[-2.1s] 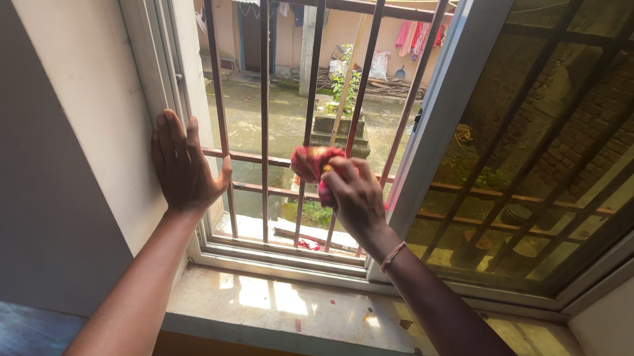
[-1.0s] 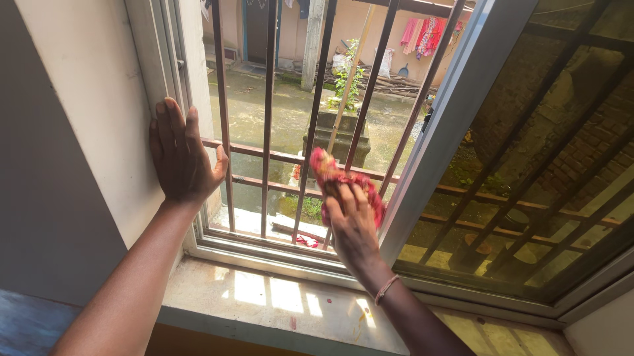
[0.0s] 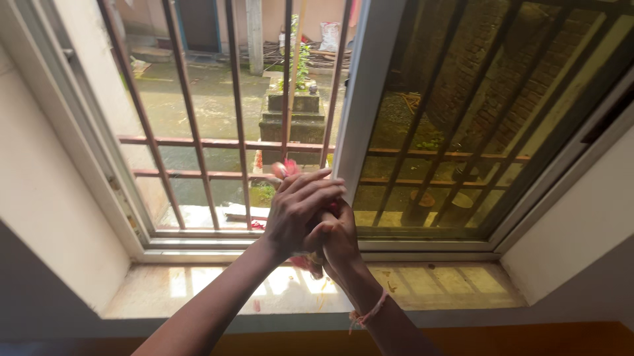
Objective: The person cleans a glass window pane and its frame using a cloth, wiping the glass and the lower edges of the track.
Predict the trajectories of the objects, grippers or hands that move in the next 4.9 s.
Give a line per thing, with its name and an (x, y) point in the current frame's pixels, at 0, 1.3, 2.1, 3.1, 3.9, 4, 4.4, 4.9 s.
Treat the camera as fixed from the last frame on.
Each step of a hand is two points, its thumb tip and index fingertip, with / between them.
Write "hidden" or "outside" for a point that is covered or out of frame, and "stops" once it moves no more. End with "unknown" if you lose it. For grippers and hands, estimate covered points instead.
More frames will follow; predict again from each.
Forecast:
red patterned cloth: (302, 218) (343, 208) (324, 128) (221, 94) (197, 0) outside outside outside
sliding glass window pane with black latch: (461, 124) (462, 100) (292, 115) (243, 61) (224, 85) (215, 89) (193, 105) (193, 64)
left hand: (335, 225)/(339, 188) (330, 119)/(332, 131) (215, 138)/(182, 128) (166, 139)/(119, 114) (141, 148)/(150, 114) (133, 146)/(138, 112) (114, 152)/(109, 120) (110, 158)/(102, 119)
right hand: (316, 205)/(309, 196) (353, 200)/(358, 193) (342, 140)/(352, 128) (173, 135)/(139, 117) (147, 36)/(132, 20) (142, 15)/(128, 10) outside (80, 7)/(75, 0)

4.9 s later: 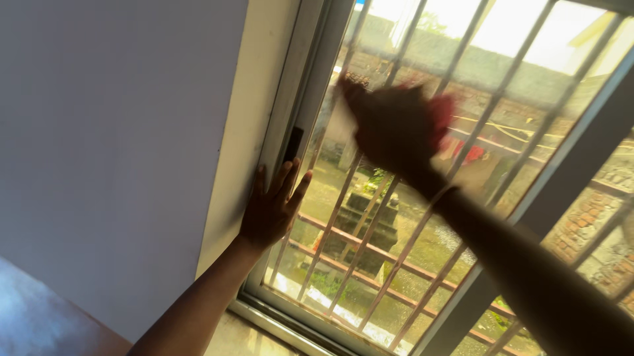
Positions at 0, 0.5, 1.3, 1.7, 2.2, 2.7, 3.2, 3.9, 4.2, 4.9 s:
red patterned cloth: (421, 114) (435, 7) (372, 71) (379, 41) (378, 44) outside (595, 44) (407, 52) (416, 37) (388, 90)
left hand: (287, 199)/(308, 172) (288, 192)/(303, 165) (291, 195)/(290, 164) (292, 199)/(292, 163) (290, 198)/(293, 164) (290, 200)/(296, 164) (295, 199)/(307, 170) (296, 200)/(312, 173) (299, 199)/(314, 174) (316, 222)/(297, 174)
right hand: (373, 106)/(372, 101) outside (332, 69)/(322, 67) (337, 37)/(322, 28) (347, 54)/(327, 50) outside (549, 2)/outside (370, 60)/(356, 31) (371, 37)/(359, 42) (367, 75)/(350, 64)

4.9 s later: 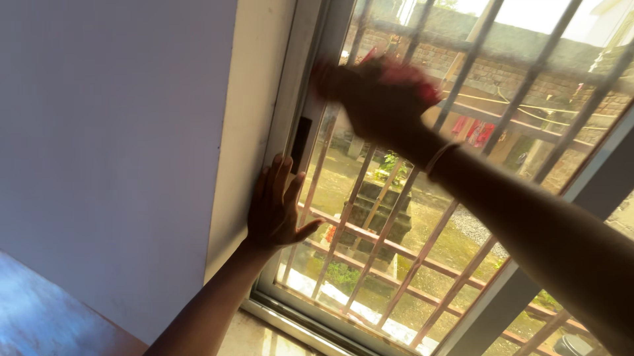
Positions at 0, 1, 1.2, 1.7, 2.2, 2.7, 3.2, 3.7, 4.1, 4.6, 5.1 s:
red patterned cloth: (391, 79) (351, 189) (330, 244) (323, 266) (357, 322) (399, 349) outside outside (364, 332) (378, 343) (388, 351)
left hand: (322, 221)/(300, 172) (322, 215)/(290, 158) (321, 215)/(290, 161) (326, 216)/(292, 162) (334, 217)/(298, 161) (314, 191)/(311, 159) (310, 191)/(310, 157) (312, 198)/(315, 167) (308, 203)/(311, 166) (307, 202)/(311, 168) (309, 220)/(316, 186)
right hand: (368, 64)/(349, 53) (315, 189)/(304, 177) (305, 243)/(295, 232) (294, 279)/(286, 267) (326, 328)/(316, 317) (371, 353)/(342, 336) (389, 355)/(374, 337) (374, 344)/(364, 324) (323, 321)/(322, 307) (339, 325)/(333, 309) (355, 336)/(349, 317)

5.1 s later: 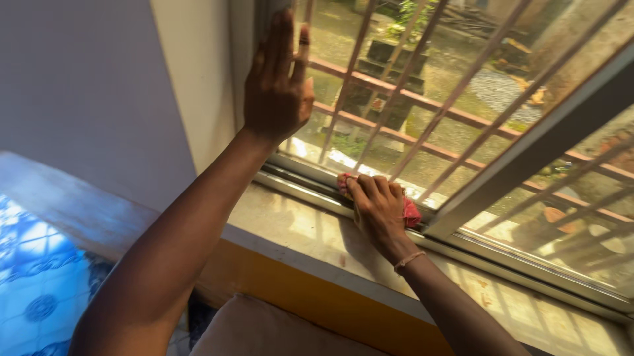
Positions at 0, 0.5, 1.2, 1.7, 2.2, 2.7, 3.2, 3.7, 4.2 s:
red patterned cloth: (388, 203) (357, 192) (354, 190) (345, 179) (330, 169) (361, 189) (400, 202) (453, 221) (460, 198)
left hand: (295, 77)/(297, 25) (291, 82)/(297, 34) (295, 86)/(302, 38) (291, 85)/(298, 35) (293, 86)/(300, 36) (292, 86)/(301, 38) (294, 85)/(301, 39) (293, 88)/(306, 46) (294, 94)/(307, 52)
right hand: (356, 194)/(350, 178) (328, 186)/(319, 170) (316, 182)/(312, 169) (300, 171)/(299, 161) (290, 169)/(284, 156) (324, 183)/(317, 167) (361, 199)/(355, 179) (412, 215)/(415, 206) (429, 190)/(434, 184)

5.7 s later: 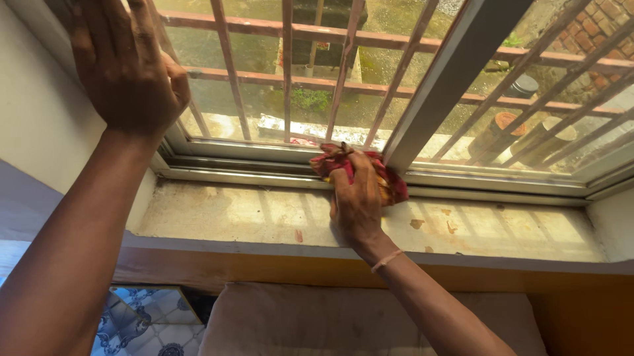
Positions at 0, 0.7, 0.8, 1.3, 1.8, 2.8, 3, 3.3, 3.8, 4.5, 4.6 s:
red patterned cloth: (359, 174) (346, 159) (342, 153) (360, 146) (385, 137) (371, 156) (370, 154) (357, 154) (357, 152) (352, 148) (366, 148)
left hand: (154, 54)/outside (165, 52)/outside (211, 56)/outside (366, 147)/(365, 129) (402, 135)/(387, 136) (382, 168)/(391, 153) (388, 169)/(394, 155) (373, 161)/(377, 151) (379, 164)/(387, 147) (373, 155)/(377, 143) (383, 155)/(381, 143)
right hand: (342, 182)/(336, 171) (349, 174)/(345, 168) (347, 169)/(346, 167) (368, 186)/(388, 166) (384, 189)/(393, 186) (415, 176)/(439, 159) (405, 157)/(444, 123) (406, 159)/(435, 129) (416, 159)/(435, 130) stops

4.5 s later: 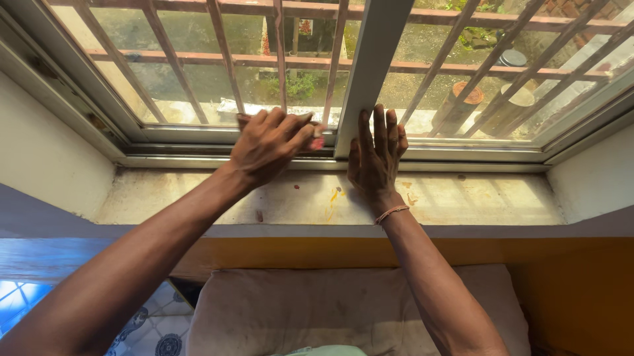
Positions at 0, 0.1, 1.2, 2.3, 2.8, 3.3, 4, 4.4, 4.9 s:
red patterned cloth: (287, 132) (301, 131) (282, 126) (268, 125) (244, 124) (234, 147) (276, 157) (254, 156) (231, 157)
left hand: (308, 137)/(312, 124) (318, 137)/(316, 125) (302, 147)/(306, 134) (294, 139)/(292, 137) (268, 137)/(272, 133) (255, 137)/(254, 131) (296, 140)/(291, 133) (270, 136)/(261, 131) (232, 136)/(235, 132)

